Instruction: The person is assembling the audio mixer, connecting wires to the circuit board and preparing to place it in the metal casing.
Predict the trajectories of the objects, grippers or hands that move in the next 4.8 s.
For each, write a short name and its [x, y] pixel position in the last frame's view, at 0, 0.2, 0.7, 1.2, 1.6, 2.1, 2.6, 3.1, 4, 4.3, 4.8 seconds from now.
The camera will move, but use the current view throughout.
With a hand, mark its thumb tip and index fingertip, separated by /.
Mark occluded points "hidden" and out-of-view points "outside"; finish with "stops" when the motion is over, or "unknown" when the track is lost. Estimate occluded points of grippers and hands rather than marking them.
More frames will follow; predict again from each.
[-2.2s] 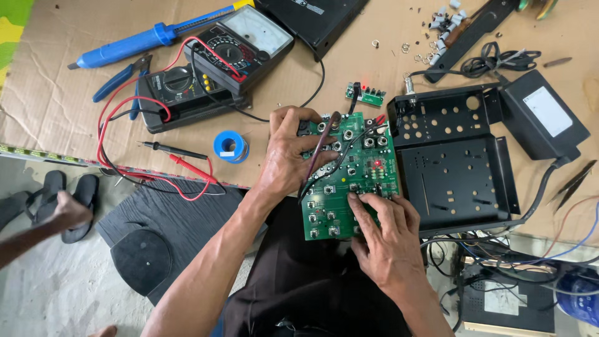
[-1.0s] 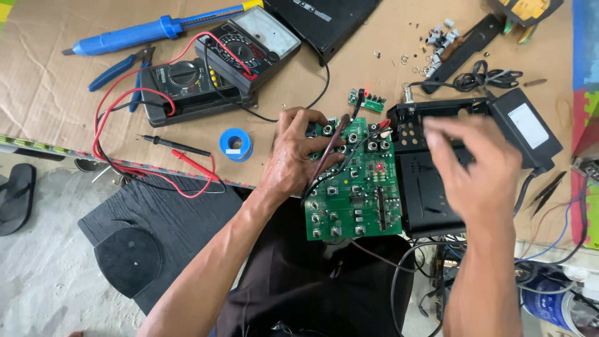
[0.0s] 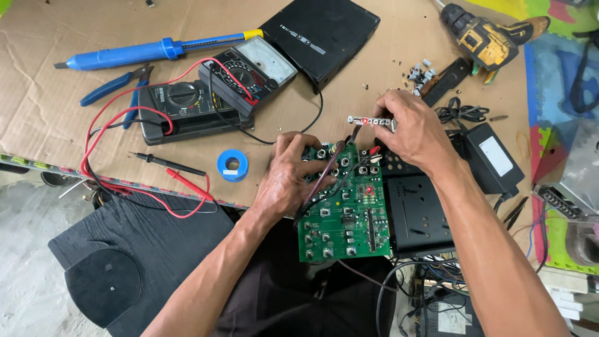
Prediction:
right hand: [370, 129]/[379, 116] [380, 128]/[386, 116] [378, 135]/[387, 118] [379, 132]/[386, 119] [381, 126]/[388, 119] [379, 127]/[386, 119] [383, 124]/[390, 118] [387, 120]/[377, 119] [393, 119]/[381, 120] [392, 122]/[376, 117] [384, 123]/[371, 113]

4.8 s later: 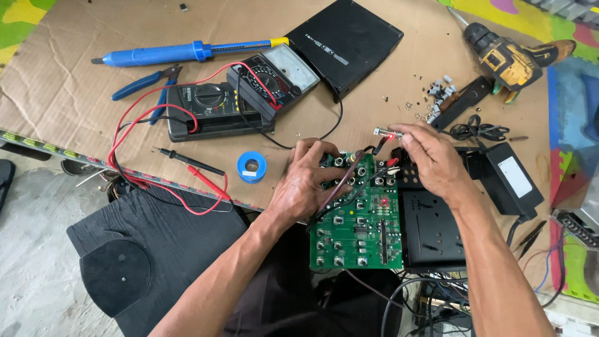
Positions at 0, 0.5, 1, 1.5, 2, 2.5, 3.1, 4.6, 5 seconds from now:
small green module with red LED: [390, 134] [392, 134] [393, 131] [378, 135] stops
maroon audio cable with metal plug: [349, 173] [349, 173] [349, 173] [349, 173] [349, 173] [345, 170] [337, 165] [340, 171] [340, 171]
left hand: [350, 192]/[348, 179] [351, 190]/[348, 178] [350, 190]/[348, 177] [353, 189]/[346, 180] [352, 190]/[352, 175] [357, 177]/[352, 141] [357, 162]/[353, 154] [360, 169]/[352, 154] [357, 169]/[348, 155]
right hand: [405, 136]/[391, 125] [402, 135]/[391, 125] [400, 134]/[392, 123] [411, 130]/[406, 115] [350, 274]/[369, 241] [399, 212]/[411, 200] [385, 176]/[396, 170] [341, 210]/[355, 196] [342, 209]/[355, 194]

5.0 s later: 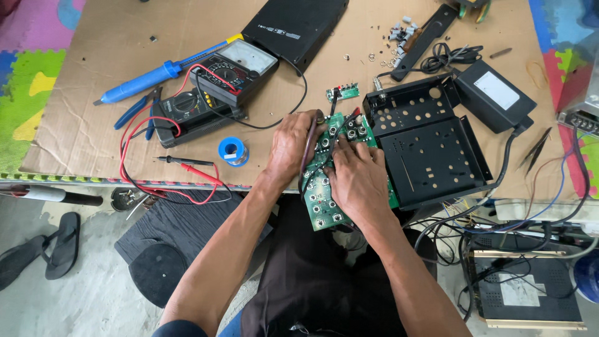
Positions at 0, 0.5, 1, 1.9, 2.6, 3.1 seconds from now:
left hand: [329, 127]/[318, 117] [328, 126]/[317, 117] [329, 123]/[319, 116] [329, 124]/[314, 118] [333, 125]/[323, 112] [325, 116]/[315, 115]

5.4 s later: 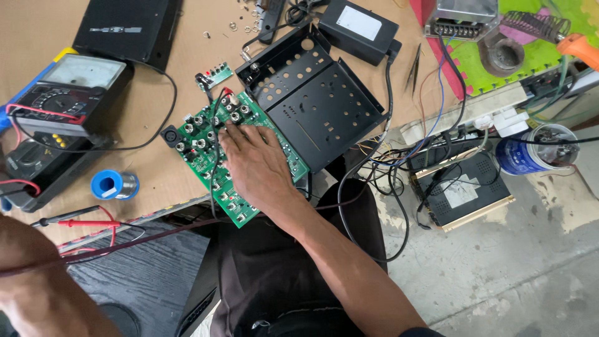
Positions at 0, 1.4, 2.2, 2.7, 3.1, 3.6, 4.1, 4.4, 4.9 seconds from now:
large green mixer circuit board: [234, 156] [241, 159] [244, 159] [241, 160] [233, 162] [237, 160] [225, 160] [222, 166] [230, 162]
maroon audio cable with metal plug: [33, 266] [162, 161] [174, 163] [175, 162] [176, 163] [179, 162] [180, 161] [183, 158] [194, 152]
left hand: [13, 148]/[4, 134] [177, 143]/[172, 141] [187, 147]/[180, 144] [187, 152]/[177, 139] [185, 152]/[173, 138] [179, 154]/[172, 141] [166, 157]/[166, 143] [168, 155]/[166, 137] [171, 152]/[170, 137]
right hand: [227, 162]/[223, 134] [222, 163]/[221, 136] [223, 165]/[224, 140] [220, 165]/[221, 140] [279, 196]/[277, 185] [284, 190]/[284, 200] [275, 188]/[278, 188] [182, 143]/[191, 142] [197, 137]/[213, 141]

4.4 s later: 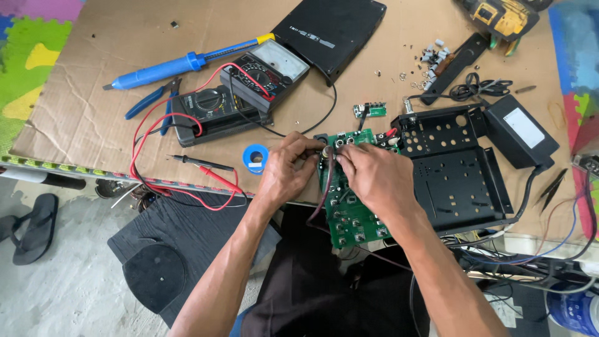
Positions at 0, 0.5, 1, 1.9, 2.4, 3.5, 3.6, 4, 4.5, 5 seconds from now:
left hand: [316, 157]/[327, 143] [316, 155]/[324, 143] [316, 154]/[326, 143] [318, 154]/[326, 143] [326, 165]/[327, 144] [322, 160]/[328, 140] [321, 159]/[327, 140] [320, 157]/[318, 148] [320, 166]/[320, 157] [321, 166]/[323, 158]
right hand: [343, 155]/[345, 157] [344, 153]/[351, 162] [347, 153]/[349, 168] [348, 155]/[343, 164] [357, 163]/[352, 156] [349, 165]/[346, 158] [340, 162]/[341, 156] [340, 164]/[336, 160] [336, 164]/[332, 161] [333, 165]/[329, 161]

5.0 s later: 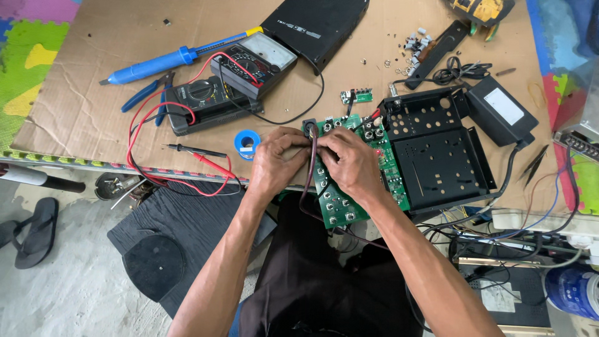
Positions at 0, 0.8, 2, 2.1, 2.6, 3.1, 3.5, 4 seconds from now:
right hand: [321, 148]/[316, 143] [321, 152]/[318, 154] [375, 163]/[365, 158] [374, 168]/[366, 163] [374, 181]/[366, 175] [399, 184]/[392, 178] [406, 184]/[400, 180] [407, 186]/[401, 181]

